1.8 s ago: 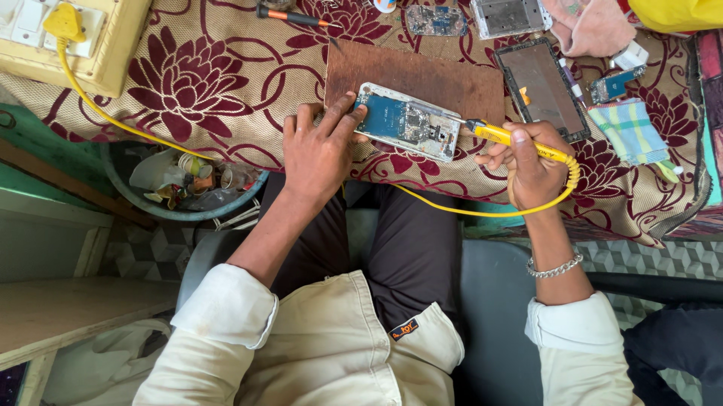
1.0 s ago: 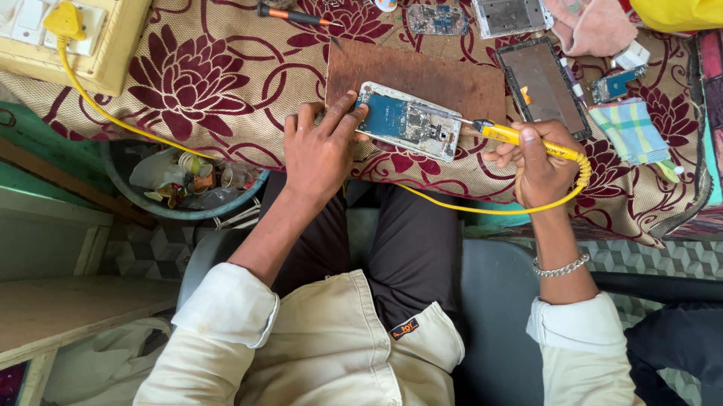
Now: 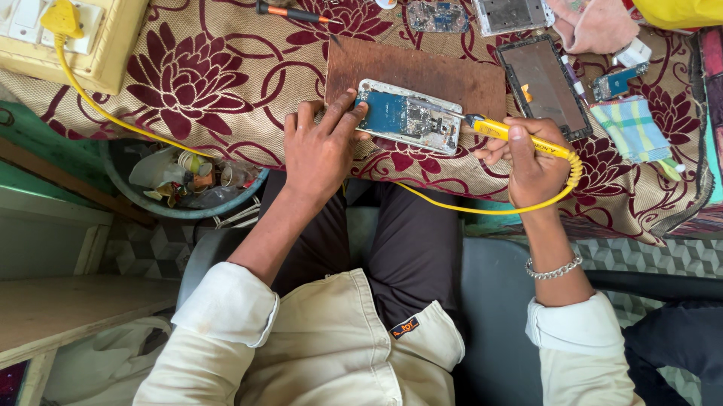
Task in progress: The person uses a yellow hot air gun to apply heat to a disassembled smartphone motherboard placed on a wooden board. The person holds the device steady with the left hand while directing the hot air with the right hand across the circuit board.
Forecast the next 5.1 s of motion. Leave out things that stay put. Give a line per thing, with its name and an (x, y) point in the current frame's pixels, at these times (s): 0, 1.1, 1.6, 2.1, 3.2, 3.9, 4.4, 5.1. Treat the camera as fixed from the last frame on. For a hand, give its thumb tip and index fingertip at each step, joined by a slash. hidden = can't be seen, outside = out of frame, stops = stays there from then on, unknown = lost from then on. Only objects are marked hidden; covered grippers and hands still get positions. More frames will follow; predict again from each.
yellow corded soldering iron: (505, 132) (512, 135) (506, 140) (511, 139) (497, 149) (477, 164) (490, 151) (497, 144)
right hand: (518, 129)/(510, 124) (529, 127)/(517, 129) (525, 133)/(515, 139) (531, 131)/(520, 135) (515, 142)/(506, 152) (485, 158)/(489, 171) (500, 144)/(497, 155) (510, 137)/(506, 154)

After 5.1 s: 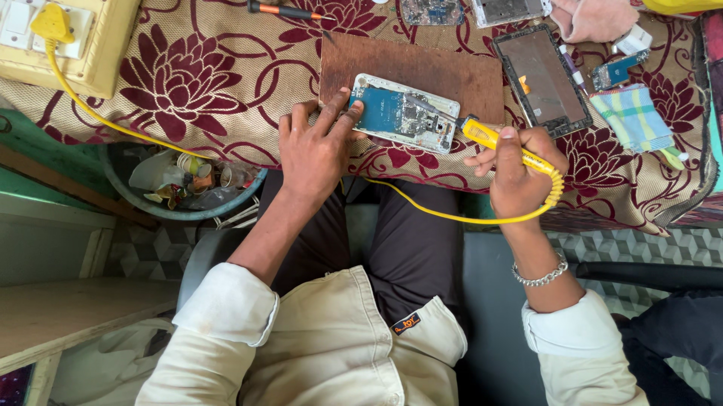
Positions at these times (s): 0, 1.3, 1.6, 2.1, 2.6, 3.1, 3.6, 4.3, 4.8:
yellow corded soldering iron: (493, 139) (497, 137) (499, 136) (501, 139) (507, 142) (499, 144) (494, 145) (488, 148) (502, 148)
left hand: (361, 133)/(358, 103) (362, 132)/(358, 102) (360, 133)/(358, 103) (361, 133)/(357, 103) (361, 133)/(357, 103) (347, 131)/(358, 103) (351, 130)/(356, 102) (354, 130)/(355, 101) (345, 131)/(355, 102)
right hand: (506, 131)/(503, 148) (516, 126)/(507, 140) (518, 125)/(512, 143) (518, 128)/(510, 145) (525, 133)/(518, 144) (515, 135)/(512, 150) (511, 140)/(508, 151) (503, 141)/(501, 156) (519, 137)/(515, 152)

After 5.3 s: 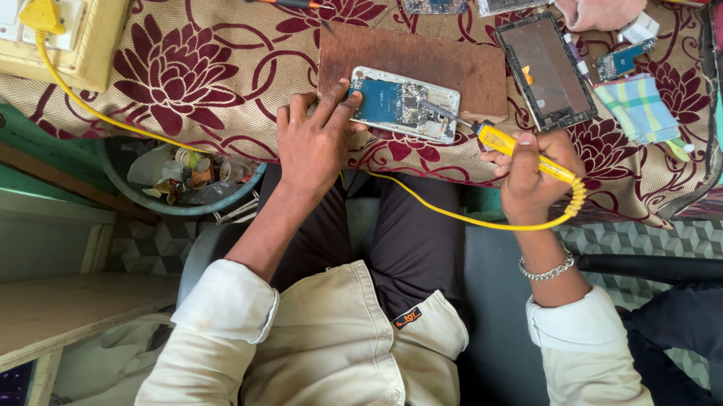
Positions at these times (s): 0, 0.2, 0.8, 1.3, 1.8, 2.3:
yellow corded soldering iron: (508, 145) (504, 146) (492, 145) (512, 119) stops
left hand: (348, 122)/(354, 94) (347, 122)/(354, 93) (344, 121)/(355, 93) (361, 123)/(354, 78) stops
right hand: (527, 133)/(521, 147) (522, 135)/(515, 150) (506, 137)/(503, 152) (527, 112)/(518, 120) (530, 107)/(518, 108) (526, 109)/(505, 115)

